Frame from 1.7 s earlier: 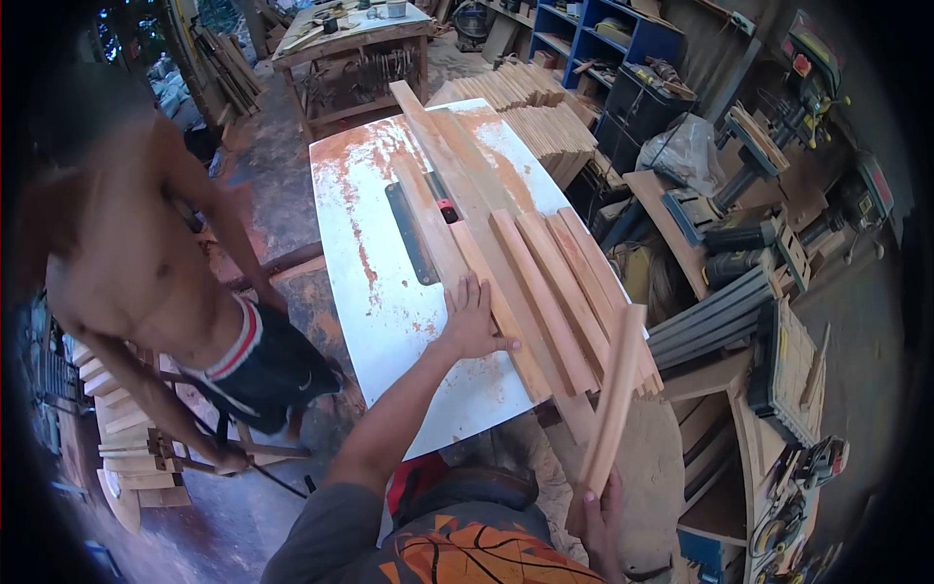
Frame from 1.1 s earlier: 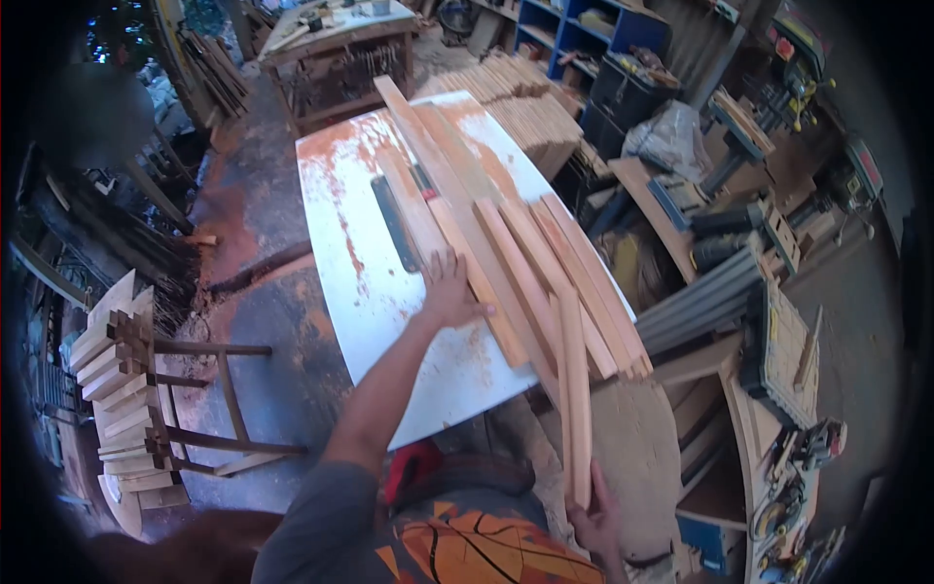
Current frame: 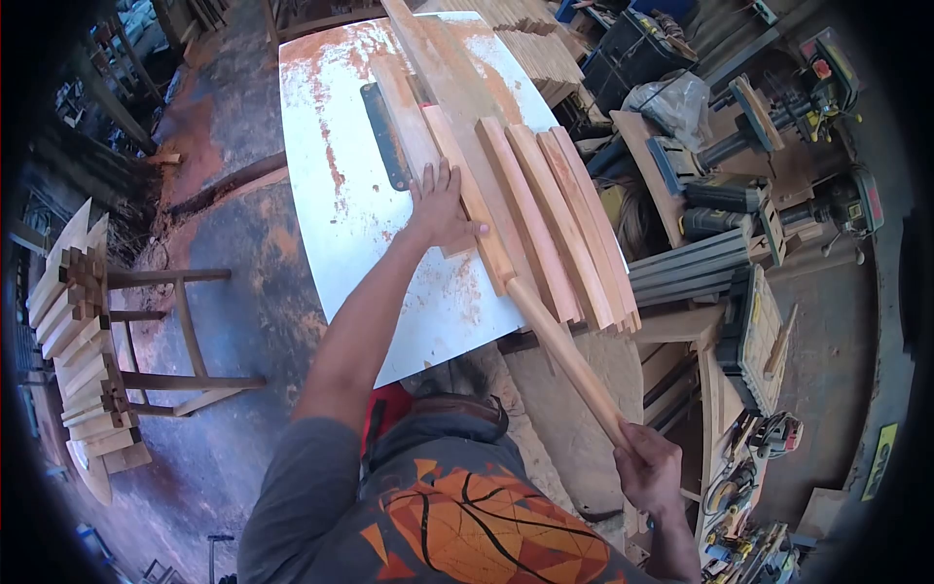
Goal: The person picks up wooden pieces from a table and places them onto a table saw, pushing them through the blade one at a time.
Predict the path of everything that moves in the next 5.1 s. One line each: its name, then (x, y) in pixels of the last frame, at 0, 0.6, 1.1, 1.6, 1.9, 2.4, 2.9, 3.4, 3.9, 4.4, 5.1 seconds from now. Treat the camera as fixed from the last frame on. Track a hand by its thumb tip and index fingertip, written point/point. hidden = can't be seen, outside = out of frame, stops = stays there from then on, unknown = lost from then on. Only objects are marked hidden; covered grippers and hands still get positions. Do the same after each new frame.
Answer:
long wooden push stick: (575, 368) (569, 348) (562, 329) (550, 305) (545, 293) (537, 272) (530, 252) (514, 221) (506, 202) (501, 192) (491, 166)
light wooden slat: hidden (466, 187) (461, 176) (455, 162) (452, 155) (447, 142) hidden hidden hidden hidden hidden
right hand: (620, 456)/(624, 427) (621, 445)/(627, 413) (623, 419)/(625, 391) (611, 400)/(615, 370) (604, 395)/(609, 361) (597, 372)/(604, 340) (592, 348)/(596, 317) (577, 315)/(582, 284) (567, 283)/(572, 257) (563, 267)/(566, 242) (546, 232)/(548, 206)

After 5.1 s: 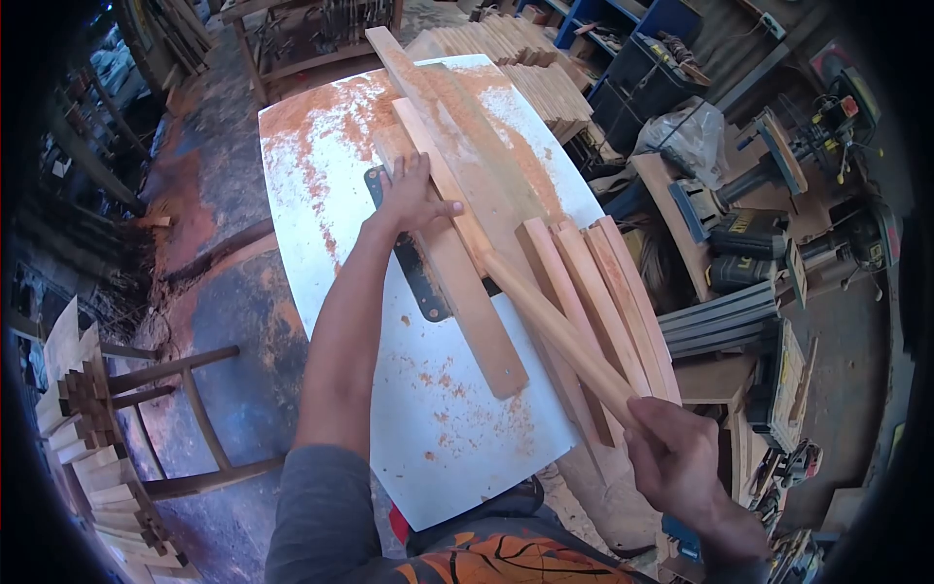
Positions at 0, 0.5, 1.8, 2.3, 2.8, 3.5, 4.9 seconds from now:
long wooden push stick: (569, 345) (558, 326) (537, 279) (533, 262) (504, 234) (497, 207) (266, 293)
light wooden slat: hidden hidden (421, 143) (416, 135) (412, 126) (416, 140) hidden
right hand: (635, 436)/(639, 406) (627, 420)/(626, 392) (610, 367)/(602, 339) (601, 356)/(593, 330) (576, 325)/(568, 295) (579, 294)/(569, 270) (369, 430)/(383, 361)

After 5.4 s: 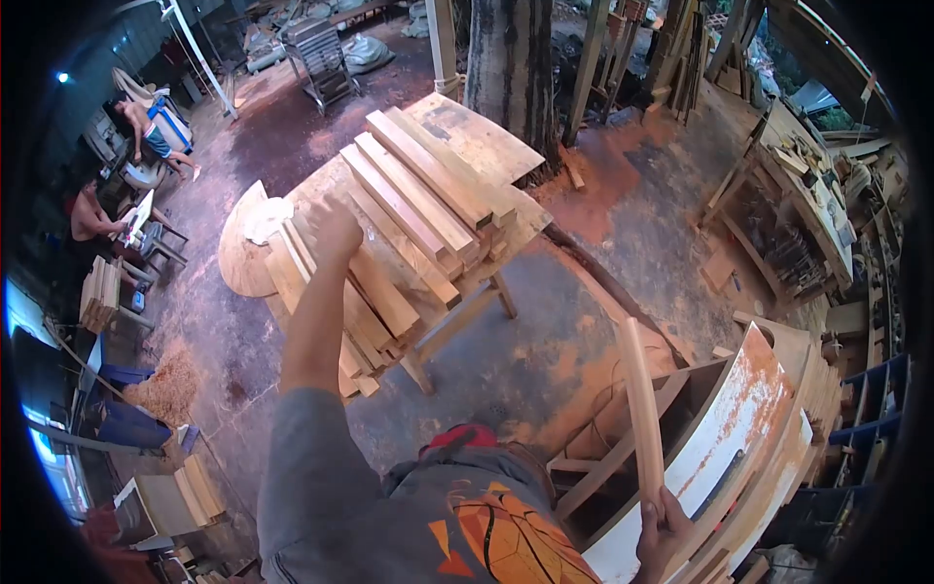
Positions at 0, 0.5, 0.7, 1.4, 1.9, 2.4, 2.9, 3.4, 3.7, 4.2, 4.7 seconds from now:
long wooden push stick: (644, 416) (637, 396) (624, 401) (626, 378) (716, 454) outside outside outside outside outside outside
yellowish wooden slat: (400, 244) (399, 260) (394, 262) (417, 268) (584, 394) outside outside outside outside (663, 577) (666, 578)
left hand: (348, 222)/(329, 202) (361, 197)/(349, 196) (360, 191)/(353, 200) (374, 199)/(364, 209) (524, 262)/(534, 235) outside outside outside outside/(679, 577) outside/(691, 562) outside/(689, 565)
right hand: (650, 506)/(662, 493) (629, 485)/(642, 475) (621, 482)/(633, 473) (614, 468)/(634, 453) (608, 546)/(643, 531) outside outside outside outside outside outside

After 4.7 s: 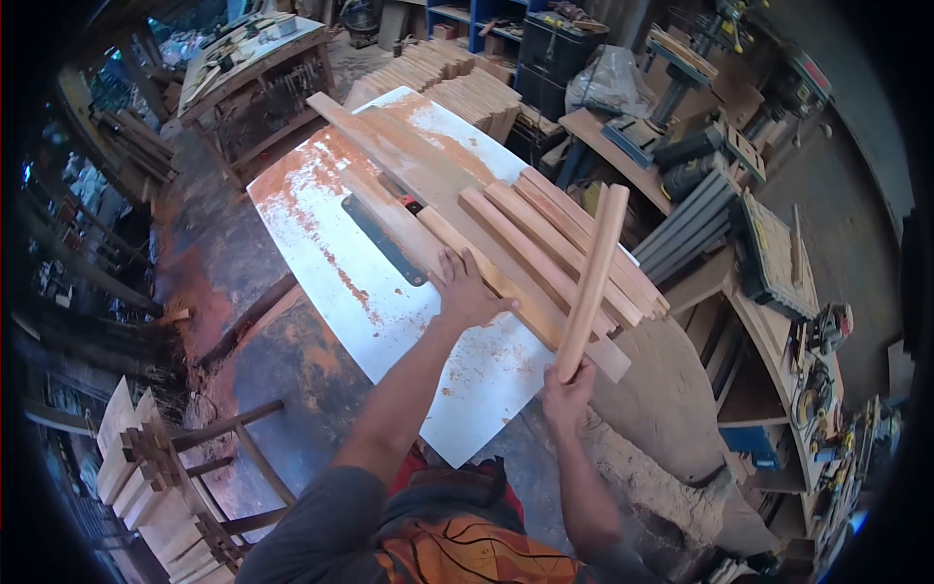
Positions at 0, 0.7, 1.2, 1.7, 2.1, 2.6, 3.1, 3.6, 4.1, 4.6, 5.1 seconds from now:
long wooden push stick: (595, 282) (589, 304) (614, 402) (625, 390) (624, 383) (619, 372) (614, 364) (607, 357) (598, 349) (584, 338) (575, 328)
yellowish wooden slat: (492, 274) (488, 272) (491, 275) (486, 270) (485, 269) (480, 265) (475, 260) (469, 255) (462, 249) (453, 240) (446, 233)
right hand: (549, 366)/(572, 357) (567, 398)/(586, 384) (658, 475)/(665, 442) (688, 459)/(683, 421) (690, 449)/(685, 422) (690, 433)/(684, 409) (684, 430)/(678, 402) (676, 420)/(670, 393) (671, 410)/(663, 382) (660, 401)/(653, 374) (650, 394)/(642, 366)

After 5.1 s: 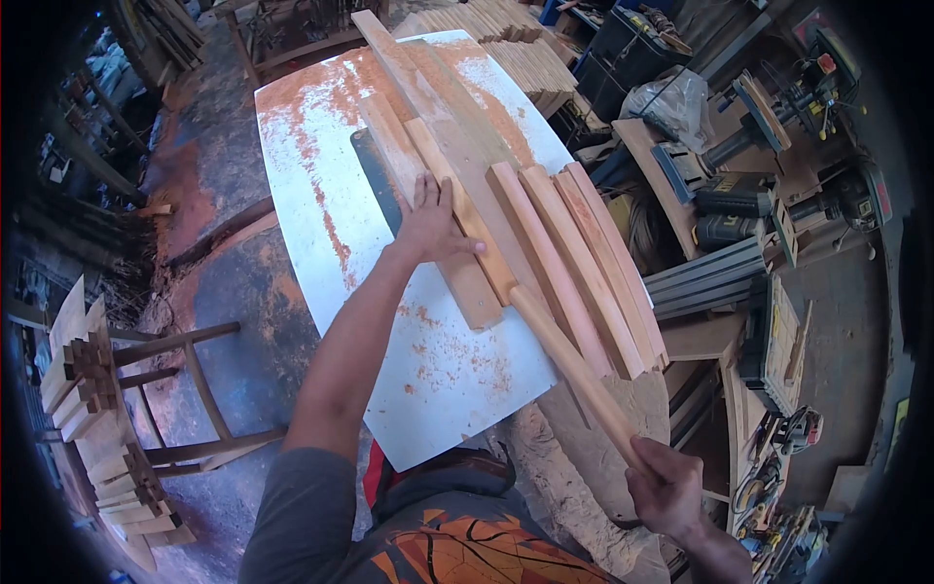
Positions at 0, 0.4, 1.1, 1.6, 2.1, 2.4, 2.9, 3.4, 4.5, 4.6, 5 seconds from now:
long wooden push stick: (581, 377) (575, 363) (561, 335) (551, 319) (541, 303) (536, 295) (529, 282) (523, 269) (502, 237) (500, 235) (492, 225)
yellowish wooden slat: (463, 207) (456, 198) (447, 181) (440, 171) (434, 161) (431, 156) (427, 148) (425, 142) (415, 127) stops
left hand: (480, 252)/(441, 179) (475, 243)/(435, 170) (463, 222)/(424, 151) unknown
right hand: (635, 477)/(638, 446) (631, 465)/(634, 433) (620, 442)/(622, 407) (610, 423)/(610, 389) (601, 407)/(601, 372) (596, 398)/(595, 363) (588, 384)/(587, 347) (581, 369)/(577, 331) (560, 333)/(557, 295) (558, 331)/(555, 293) (550, 318)/(549, 283)

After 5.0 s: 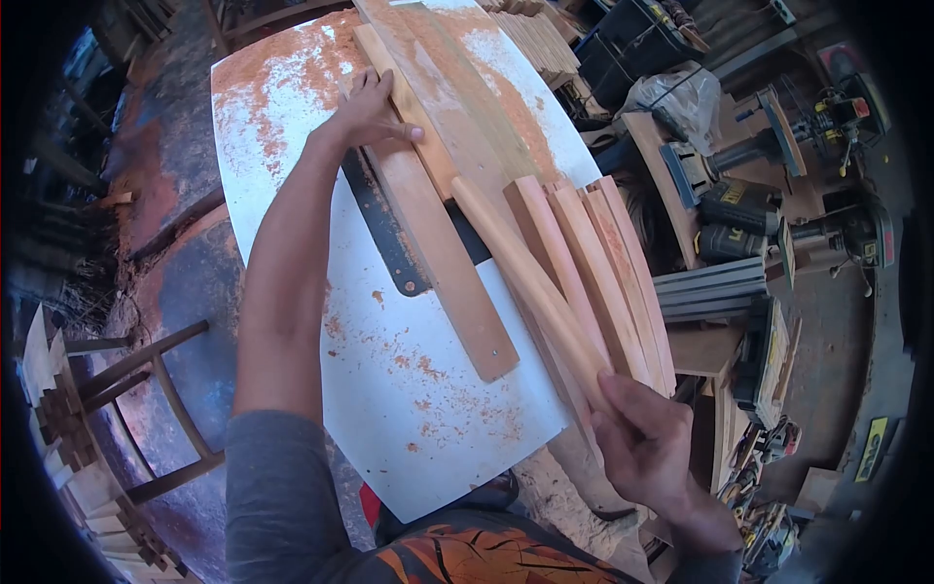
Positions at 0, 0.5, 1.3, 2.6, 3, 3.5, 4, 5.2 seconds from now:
long wooden push stick: (536, 289) (525, 269) (505, 229) (446, 113) (441, 77) (466, 25) (227, 192) (131, 310)
yellowish wooden slat: (407, 107) (402, 95) (388, 74) outside (383, 70) outside hidden hidden
left hand: (421, 145)/(386, 71) (412, 131)/(382, 63) (401, 104)/(376, 65) (297, 29)/(284, 28) (362, 7)/(348, 14) unknown
right hand: (604, 418)/(608, 379) (597, 401)/(599, 355) (583, 355)/(578, 308) (556, 182)/(538, 154) (541, 156)/(538, 134) (678, 136)/(681, 92) (328, 299)/(376, 232) (180, 414)/(197, 364)

